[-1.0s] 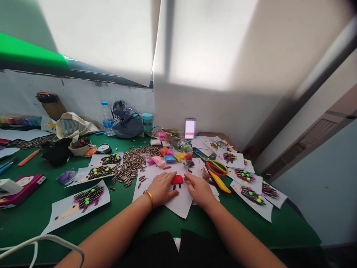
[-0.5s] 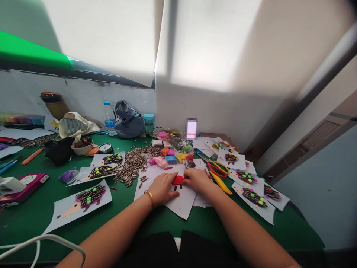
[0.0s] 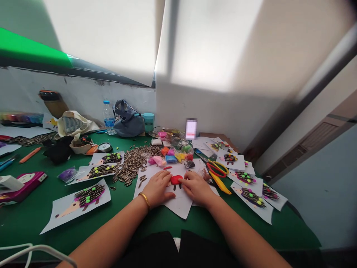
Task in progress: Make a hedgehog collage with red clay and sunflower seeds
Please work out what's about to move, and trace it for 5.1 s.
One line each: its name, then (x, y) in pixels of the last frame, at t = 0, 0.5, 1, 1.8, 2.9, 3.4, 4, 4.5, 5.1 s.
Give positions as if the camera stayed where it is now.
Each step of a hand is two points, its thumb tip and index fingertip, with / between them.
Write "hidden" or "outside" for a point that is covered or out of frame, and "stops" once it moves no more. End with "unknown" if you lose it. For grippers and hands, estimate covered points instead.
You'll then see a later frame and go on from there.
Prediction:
left hand: (174, 196)/(174, 178) (174, 196)/(173, 179) (175, 196)/(172, 180) (174, 196)/(173, 180) (171, 199)/(172, 179) (171, 199)/(172, 179) (176, 195)/(176, 176) (171, 181)/(174, 171) (162, 178)/(163, 178)
right hand: (184, 186)/(179, 181) (181, 189)/(175, 183) (180, 190)/(173, 183) (176, 190)/(172, 182) (186, 182)/(178, 171) (184, 184)/(176, 173) (189, 180)/(182, 167) (190, 181)/(182, 170) (189, 178)/(186, 178)

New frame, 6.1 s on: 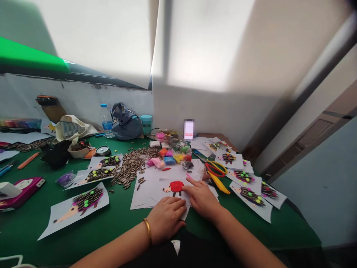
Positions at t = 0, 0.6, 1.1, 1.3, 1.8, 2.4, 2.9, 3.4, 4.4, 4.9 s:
left hand: (185, 225)/(189, 210) (184, 225)/(188, 211) (184, 225)/(188, 212) (184, 225)/(188, 212) (184, 225)/(187, 213) (184, 225)/(187, 212) (184, 225)/(187, 213) (184, 225)/(187, 213) (162, 183)/(168, 182) (169, 203)/(169, 181)
right hand: (193, 196)/(182, 189) (195, 191)/(185, 185) (194, 193)/(183, 184) (193, 193)/(183, 186) (192, 192)/(183, 180) (194, 192)/(185, 181) (193, 192)/(184, 180) (189, 186)/(178, 176) (185, 187)/(176, 177) (184, 189)/(174, 179)

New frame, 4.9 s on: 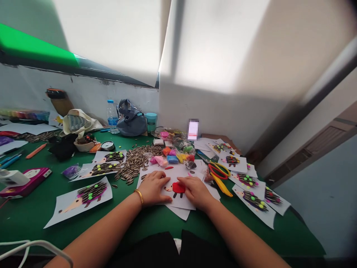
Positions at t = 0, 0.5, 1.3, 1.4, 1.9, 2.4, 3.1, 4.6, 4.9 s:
right hand: (187, 189)/(177, 178) (186, 187)/(176, 176) (183, 189)/(173, 178) (183, 189)/(172, 179) (182, 190)/(170, 179) (181, 190)/(169, 179) (181, 189)/(171, 176) (182, 193)/(169, 180) (183, 193)/(170, 180)

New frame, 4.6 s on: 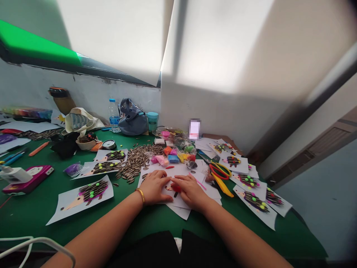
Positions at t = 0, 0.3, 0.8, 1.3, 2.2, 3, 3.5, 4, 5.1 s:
right hand: (183, 192)/(170, 180) (184, 192)/(170, 179) (184, 191)/(171, 179) (185, 189)/(174, 177) (184, 196)/(169, 186) (186, 192)/(173, 180) (184, 192)/(172, 178) (185, 189)/(174, 175) (191, 194)/(175, 186)

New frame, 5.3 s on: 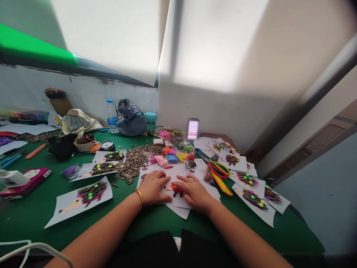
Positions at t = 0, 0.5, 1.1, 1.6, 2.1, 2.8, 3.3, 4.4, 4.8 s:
white paper card with red clay hedgehog: (177, 190) (177, 190) (177, 190) (177, 190) (177, 190) (177, 187) (178, 182) (179, 194) (179, 194)
left hand: (171, 201)/(172, 179) (171, 201)/(172, 178) (171, 201)/(172, 178) (171, 200)/(172, 178) (173, 192)/(170, 178) (174, 173)/(173, 177) (178, 172)/(179, 175) (179, 181)/(177, 182) (180, 180)/(176, 183)
right hand: (188, 195)/(172, 186) (187, 195)/(171, 187) (194, 191)/(179, 185) (192, 183)/(187, 173) (191, 181)/(188, 182) (185, 174)/(185, 172) unknown

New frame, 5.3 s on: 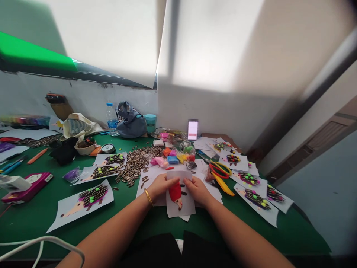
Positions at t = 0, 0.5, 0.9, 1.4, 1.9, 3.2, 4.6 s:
white paper card with red clay hedgehog: (180, 193) (180, 189) (180, 191) (180, 188) (181, 181) (179, 185) (176, 191)
right hand: (184, 179)/(180, 182) (186, 176)/(184, 179) (185, 177)/(183, 181) (185, 178)/(182, 178) (187, 175)/(184, 176) (184, 180)/(180, 181) (180, 186)/(176, 185)

